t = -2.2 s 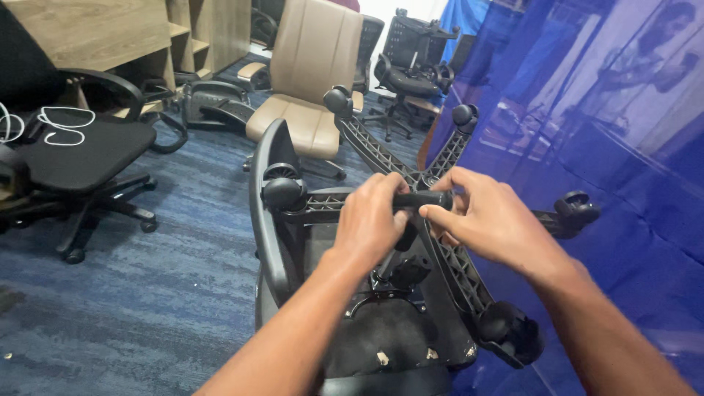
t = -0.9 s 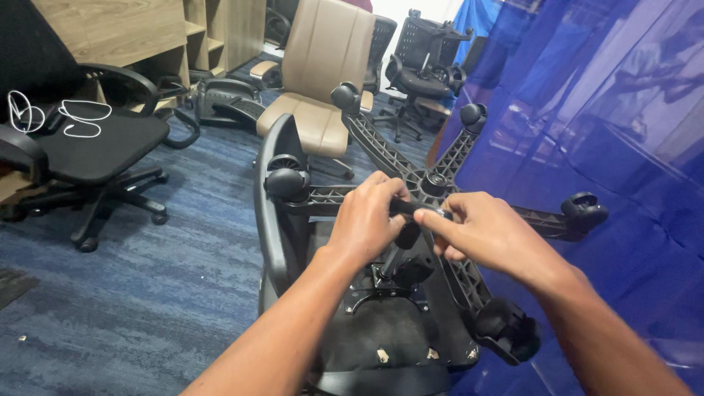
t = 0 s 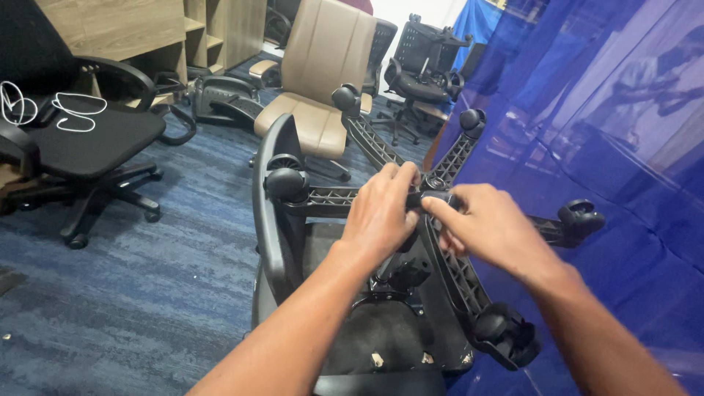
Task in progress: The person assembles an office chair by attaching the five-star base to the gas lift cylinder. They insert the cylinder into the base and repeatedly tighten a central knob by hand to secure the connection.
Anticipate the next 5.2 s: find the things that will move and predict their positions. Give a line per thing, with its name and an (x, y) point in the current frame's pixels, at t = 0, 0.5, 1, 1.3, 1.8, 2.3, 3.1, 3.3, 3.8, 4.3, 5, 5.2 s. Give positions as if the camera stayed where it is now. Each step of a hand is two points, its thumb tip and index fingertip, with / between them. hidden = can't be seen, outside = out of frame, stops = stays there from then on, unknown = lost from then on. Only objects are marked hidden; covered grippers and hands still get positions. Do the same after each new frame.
black-handled screwdriver: (418, 200) (416, 210) (419, 217) (421, 218) (422, 228) (416, 239) (420, 218) (421, 221) (424, 215) (423, 223) (420, 229) (420, 228)
left hand: (413, 211)/(411, 182) (408, 221)/(405, 193) (411, 232)/(409, 204) (412, 230)/(409, 204) (411, 242)/(409, 216) (407, 249)/(401, 220) (411, 228)/(405, 203) (411, 231)/(406, 209) (417, 227)/(411, 204) (418, 238)/(417, 209) (415, 243)/(415, 211) (412, 239)/(409, 211)
right hand: (427, 203)/(444, 229) (432, 209)/(437, 236) (430, 223)/(441, 245) (438, 234)/(451, 218) (435, 242)/(445, 235) (435, 257)/(436, 267) (432, 239)/(443, 223) (435, 243)/(442, 227) (436, 243)/(456, 217) (434, 240)/(451, 225) (433, 227)/(433, 248) (437, 224)/(433, 246)

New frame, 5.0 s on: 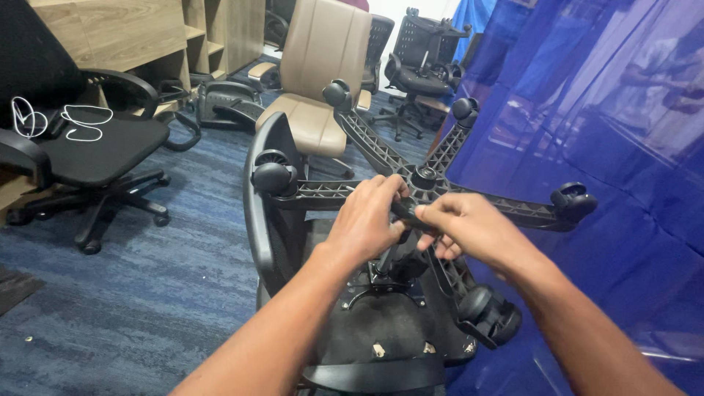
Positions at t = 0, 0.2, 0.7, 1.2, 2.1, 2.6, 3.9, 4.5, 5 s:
black-handled screwdriver: (407, 212) (407, 211) (406, 205) (404, 202) (402, 198) (399, 193) stops
left hand: (404, 226)/(401, 195) (401, 223)/(396, 195) (401, 221)/(398, 190) (403, 216)/(396, 188) (395, 212)/(393, 189) (396, 208)/(387, 180) (394, 201)/(384, 176) (396, 208)/(388, 182) (399, 209)/(387, 182)
right hand: (418, 209)/(420, 229) (421, 206)/(420, 228) (422, 197)/(418, 229) (419, 199)/(423, 220) (412, 182)/(408, 222) (415, 175)/(411, 216) (406, 202)/(420, 182) (419, 199)/(429, 200) (423, 195)/(434, 203)

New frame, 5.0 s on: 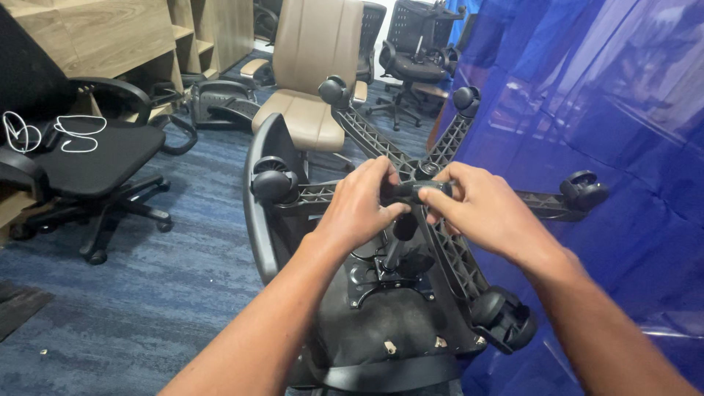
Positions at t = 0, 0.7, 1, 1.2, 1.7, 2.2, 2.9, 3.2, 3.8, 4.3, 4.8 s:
left hand: (403, 210)/(389, 182) (403, 216)/(393, 187) (404, 211)/(402, 187) (406, 221)/(400, 184) (404, 213)/(397, 187) (402, 216)/(393, 185) (401, 206)/(393, 182) (405, 205)/(389, 178) (404, 201)/(392, 168) (398, 200)/(397, 170) (394, 203)/(393, 181)
right hand: (428, 194)/(439, 201) (424, 183)/(415, 228) (430, 212)/(431, 203) (423, 188)/(421, 229) (421, 185)/(423, 221) (416, 178)/(416, 216) (419, 172)/(417, 217) (424, 196)/(422, 188) (421, 187)/(426, 194) (424, 194)/(423, 189) (417, 206)/(418, 186)

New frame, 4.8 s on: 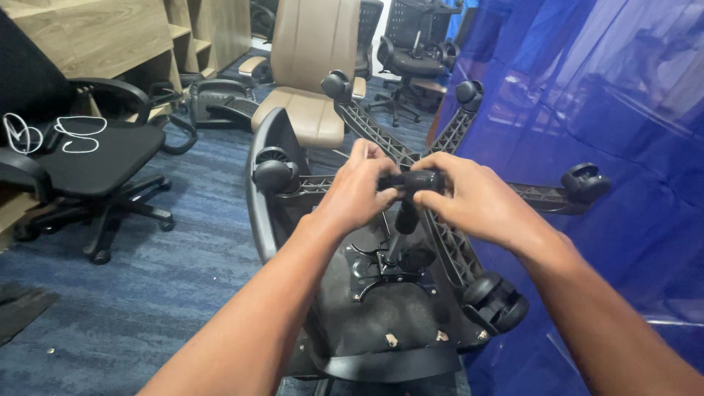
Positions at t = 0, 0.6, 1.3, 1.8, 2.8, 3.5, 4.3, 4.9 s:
left hand: (396, 195)/(395, 173) (408, 192)/(400, 169) (400, 204)/(399, 181) (409, 203)/(399, 171) (407, 200)/(399, 165) (403, 194)/(392, 168) (404, 192)/(390, 170) (399, 185)/(384, 158)
right hand: (419, 197)/(419, 177) (429, 185)/(431, 189) (421, 164)/(416, 213) (423, 164)/(427, 203) (424, 173)/(429, 196) (424, 161)/(418, 202) (425, 187)/(431, 182) (421, 179)/(421, 161)

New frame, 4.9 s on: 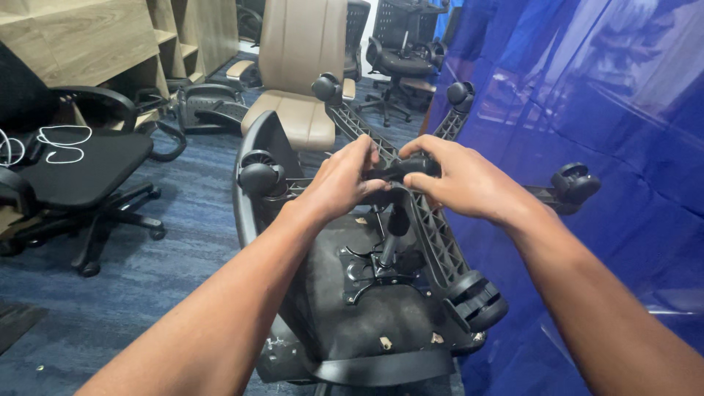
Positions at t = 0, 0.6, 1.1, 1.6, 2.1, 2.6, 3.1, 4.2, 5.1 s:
black-handled screwdriver: (396, 171) (396, 175) (394, 177) (399, 184) (390, 182) (384, 190) (386, 192) (506, 151) (492, 150)
left hand: (386, 187)/(369, 160) (387, 191)/(385, 168) (388, 196)/(376, 176) (387, 200)/(378, 178) (382, 198)/(369, 170) (376, 202)/(376, 173) (377, 202)/(377, 179) (412, 250)/(388, 211) (372, 191)/(372, 168)
right hand: (407, 180)/(407, 162) (407, 178)/(410, 182) (405, 189)/(403, 163) (404, 199)/(406, 183) (403, 177)/(403, 203) (389, 186)/(388, 210) (396, 179)/(392, 207) (531, 147)/(516, 144) (516, 152)/(503, 140)

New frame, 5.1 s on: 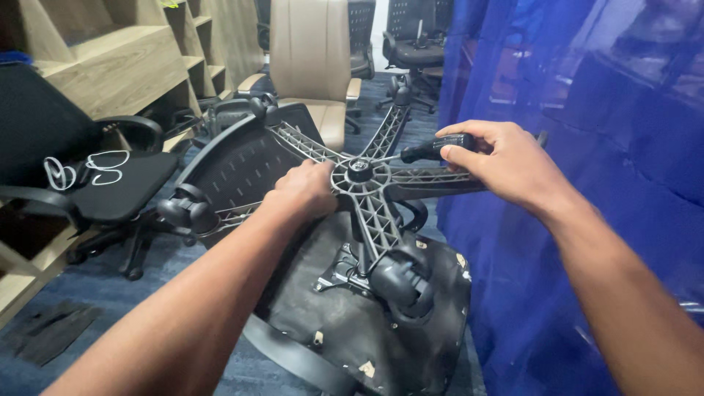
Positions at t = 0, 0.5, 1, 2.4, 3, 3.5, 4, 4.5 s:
black-handled screwdriver: (424, 152) (420, 150) (417, 160) (425, 173) (425, 179) (429, 170) (423, 171) (421, 168)
black office chair with ribbed five-star base: (354, 233) (360, 218) (361, 226) stops
left hand: (324, 200)/(328, 175) (389, 173)/(383, 157) (399, 176)/(404, 153) (412, 182)/(416, 156) (409, 187)/(411, 166) (414, 180)/(419, 157) (412, 184)/(410, 157) (412, 188)/(411, 155)
right hand: (445, 153)/(438, 139) (435, 149)/(431, 139) (437, 151)/(430, 167) (449, 155)/(432, 188) (446, 156)/(432, 193) (449, 151)/(443, 181) stops

